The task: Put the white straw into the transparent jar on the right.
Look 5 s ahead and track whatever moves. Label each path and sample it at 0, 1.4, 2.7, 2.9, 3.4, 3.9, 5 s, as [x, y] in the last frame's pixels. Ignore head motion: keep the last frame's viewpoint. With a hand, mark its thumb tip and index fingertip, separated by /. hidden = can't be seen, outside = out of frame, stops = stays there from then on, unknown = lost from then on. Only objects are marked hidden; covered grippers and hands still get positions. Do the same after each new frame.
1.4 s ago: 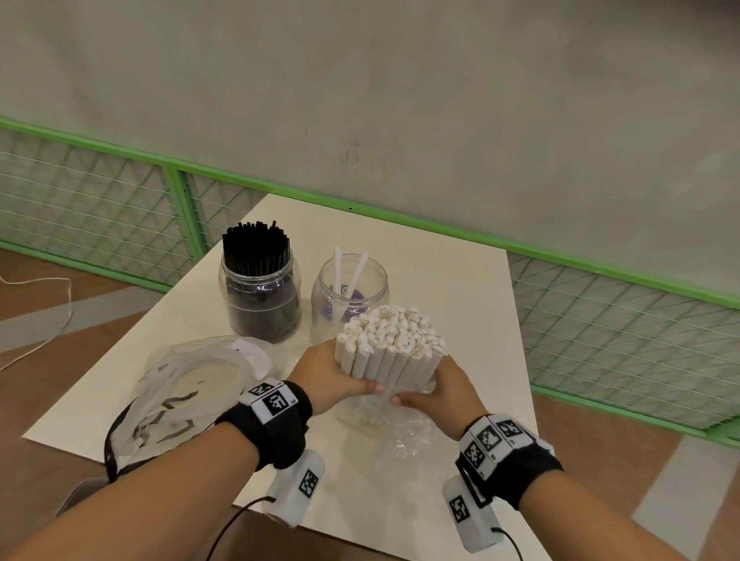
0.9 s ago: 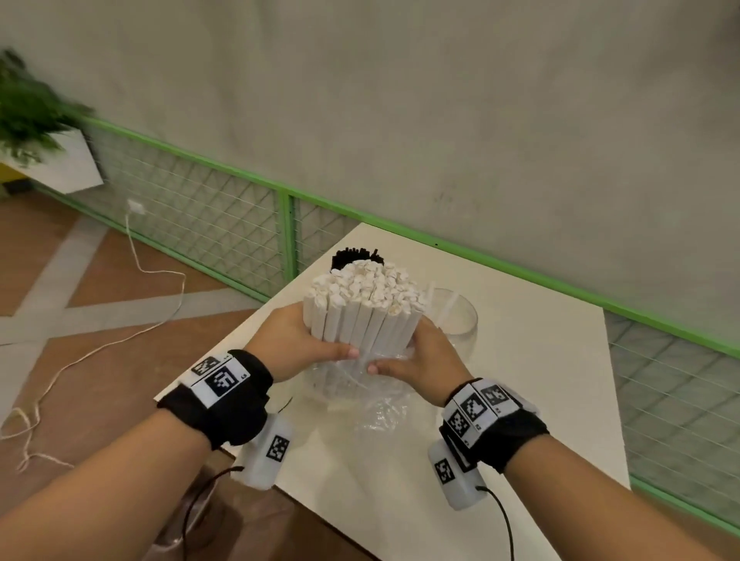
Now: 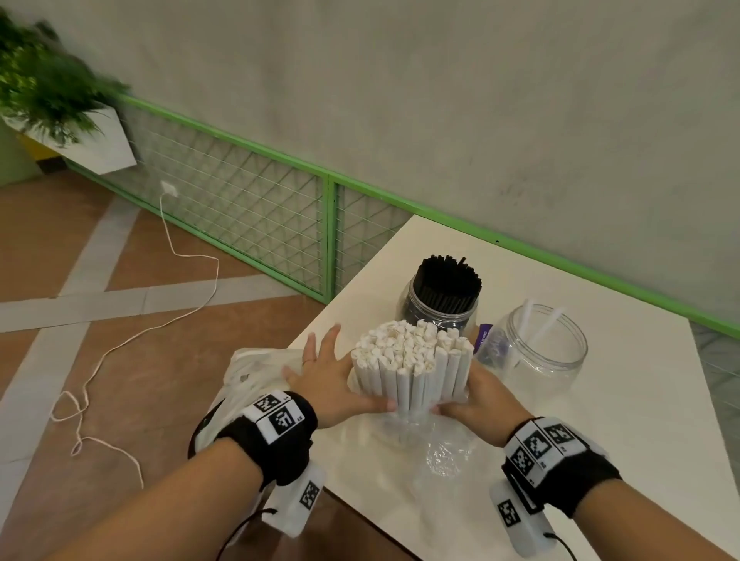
bundle of white straws: [413, 370] [497, 317] [420, 342] [428, 341] [423, 338] [404, 357] [412, 363]
clear plastic bag: [430, 440] [485, 402] [406, 406] [410, 413] [434, 410] stops
translucent bag with black trim: [240, 391] [409, 454] [369, 451] stops
handful of white straws: hidden hidden hidden hidden hidden [474, 326] [596, 325]
left hand: [398, 408]/[370, 344] [472, 339]/[458, 304] [418, 353]/[421, 303] [422, 355]/[426, 306] [433, 344]/[427, 301] [431, 337]/[421, 315] [434, 334]/[420, 311]
right hand: [429, 406]/[429, 353] [505, 361]/[510, 325] [413, 436]/[421, 391] [431, 412]/[430, 399] [413, 354]/[419, 338] [447, 324]/[446, 321] [568, 301]/[572, 309]

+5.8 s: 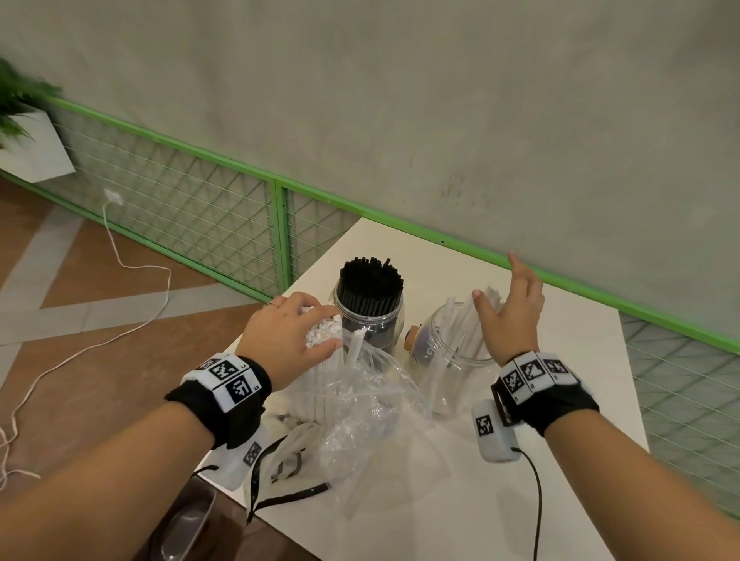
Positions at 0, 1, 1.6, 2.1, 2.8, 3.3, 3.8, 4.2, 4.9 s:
bundle of white straws: [321, 370] [334, 354] [310, 373] [315, 369] [317, 367] [320, 367] [316, 371] [317, 372] [312, 368]
handful of white straws: hidden hidden [371, 330] [455, 277] [459, 336] hidden hidden hidden hidden
right hand: [479, 292]/[510, 258] [343, 342]/[342, 327] [364, 317]/[358, 307] [473, 233]/[470, 221] [487, 293]/[510, 273] [429, 309]/[452, 280] [452, 305]/[467, 284] [459, 298]/[466, 293] [364, 343]/[376, 305]

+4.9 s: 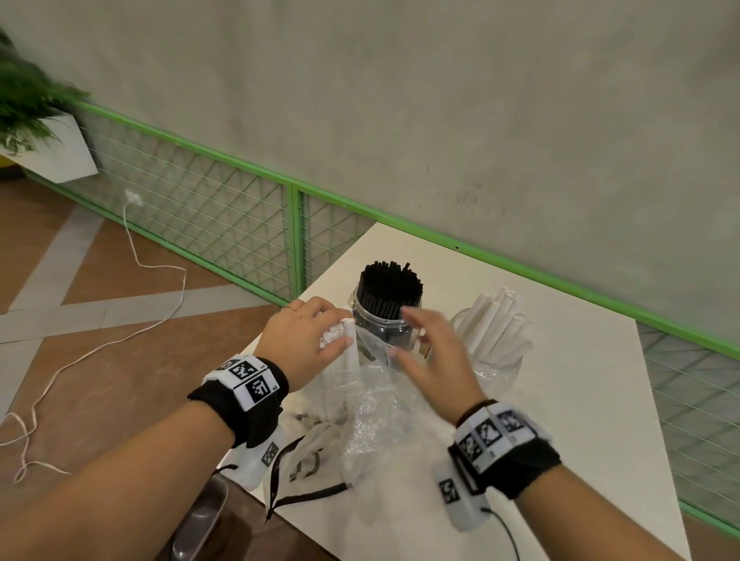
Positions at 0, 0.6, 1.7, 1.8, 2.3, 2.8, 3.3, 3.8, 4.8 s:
bundle of white straws: [335, 368] [346, 347] [335, 374] [336, 375] [337, 375] [345, 342] [321, 369] [329, 370] [329, 374]
handful of white straws: hidden hidden [528, 298] [513, 308] [469, 338] hidden hidden hidden hidden
handful of white straws: hidden hidden hidden hidden hidden hidden [386, 330] [543, 290] [477, 340]
left hand: [351, 338]/[349, 321] [361, 355]/[353, 305] [361, 332]/[359, 328] [362, 333]/[360, 328] [363, 335]/[360, 325] [362, 360]/[362, 305] [347, 334]/[345, 327] [355, 334]/[356, 329] [356, 336]/[355, 332]
right hand: [388, 345]/[399, 308] [323, 377]/[338, 332] [531, 266]/[522, 269] [506, 279]/[504, 281] [461, 312]/[475, 284] [322, 366]/[334, 331] [372, 314]/[371, 317] [547, 254]/[552, 249] [483, 296]/[489, 290]

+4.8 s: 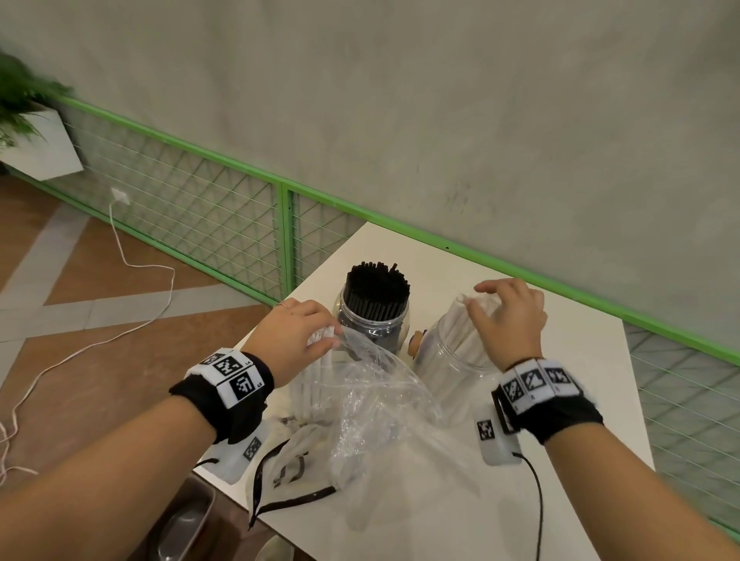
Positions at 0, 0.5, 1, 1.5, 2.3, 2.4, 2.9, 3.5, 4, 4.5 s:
bundle of white straws: [312, 377] [311, 377] [312, 375] [318, 376] [316, 379] [318, 379] [318, 375] [330, 340] [313, 357] [308, 373]
single white straw: [437, 445] [437, 445] [411, 430] [504, 395] hidden hidden hidden hidden hidden hidden
handful of white straws: hidden hidden hidden hidden hidden hidden hidden hidden [365, 331] [546, 307]
left hand: [340, 338]/[340, 333] [337, 338]/[336, 333] [335, 339]/[334, 334] [341, 339]/[338, 334] [342, 339]/[340, 333] [343, 339]/[342, 332] [345, 336]/[346, 330] [342, 335]/[336, 305] [331, 335]/[330, 320] [335, 331]/[329, 323]
right hand: [469, 297]/[475, 291] [491, 352]/[472, 338] [428, 449]/[432, 427] [524, 379]/[535, 381] [474, 342]/[543, 314] [457, 330]/[521, 287] [453, 313]/[480, 281] [308, 362]/[333, 312] [350, 329]/[358, 327] [564, 261]/[566, 260]

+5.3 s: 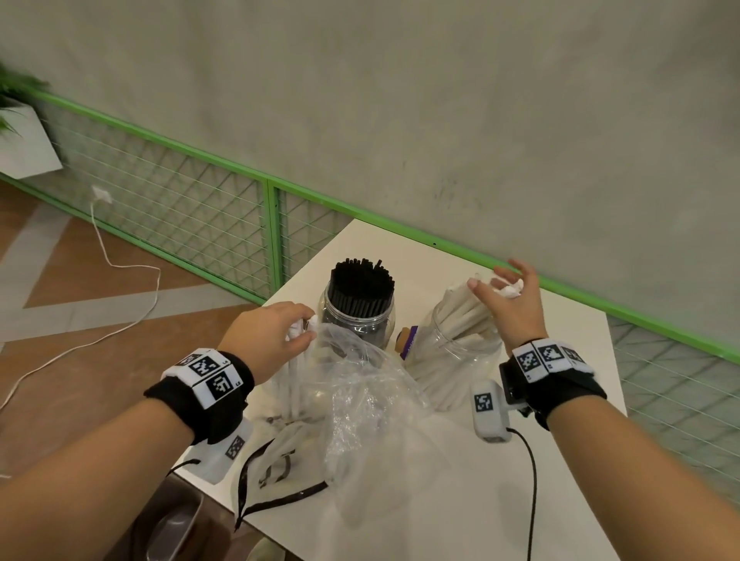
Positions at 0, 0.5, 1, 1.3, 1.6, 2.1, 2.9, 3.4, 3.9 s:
bundle of white straws: [294, 370] [293, 368] [295, 365] [296, 363] [294, 362] [296, 362] [295, 364] [311, 344] [283, 346]
left hand: [314, 330]/[313, 317] [319, 326]/[318, 319] [318, 325]/[317, 318] [318, 325]/[316, 323] [317, 326]/[315, 325] [322, 325]/[318, 321] [320, 325]/[320, 316] [328, 344]/[328, 323] [304, 348]/[303, 335]
right hand: [471, 281]/[501, 264] [481, 279]/[491, 251] [451, 305]/[470, 267] [439, 307]/[458, 267] [443, 292]/[457, 281] [447, 297]/[464, 270] [442, 295]/[464, 262] [280, 369]/[300, 334] [296, 357]/[305, 343]

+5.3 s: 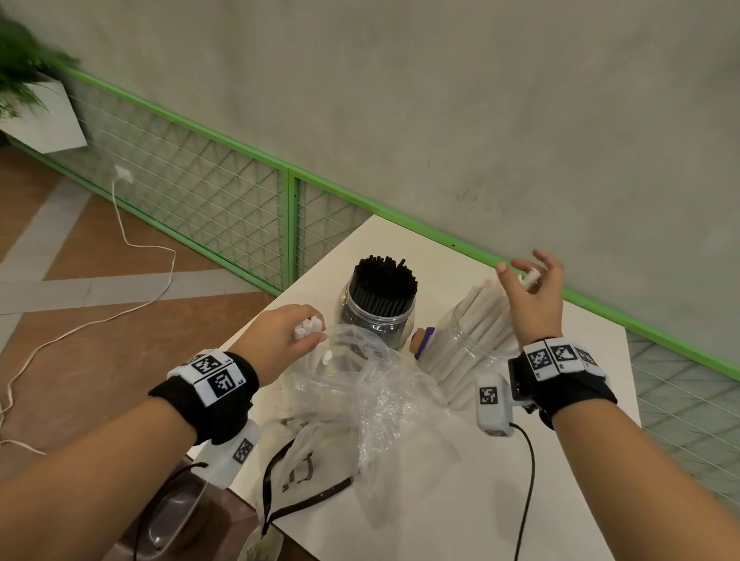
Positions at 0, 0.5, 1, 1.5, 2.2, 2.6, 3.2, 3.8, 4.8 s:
bundle of white straws: [305, 338] [307, 336] [307, 334] [309, 332] [302, 332] [307, 334] [354, 319] [375, 354] [524, 282]
clear plastic bag: [376, 407] [376, 407] [376, 407] [376, 407] [376, 407] [376, 407] [332, 392] [341, 415] [391, 414]
left hand: [323, 334]/[322, 330] [324, 335]/[324, 331] [323, 332]/[324, 328] [326, 331]/[325, 328] [322, 326]/[322, 324] [321, 323]/[307, 286] [322, 407]/[315, 321] [330, 412]/[335, 349] [360, 386]/[370, 337]
right hand: [502, 267]/[530, 253] [488, 292]/[492, 269] [477, 313]/[511, 281] [466, 304]/[481, 277] [330, 328]/[327, 332] [306, 359]/[321, 323] [330, 323]/[331, 324] [341, 379]/[346, 373] [485, 280]/[507, 277]

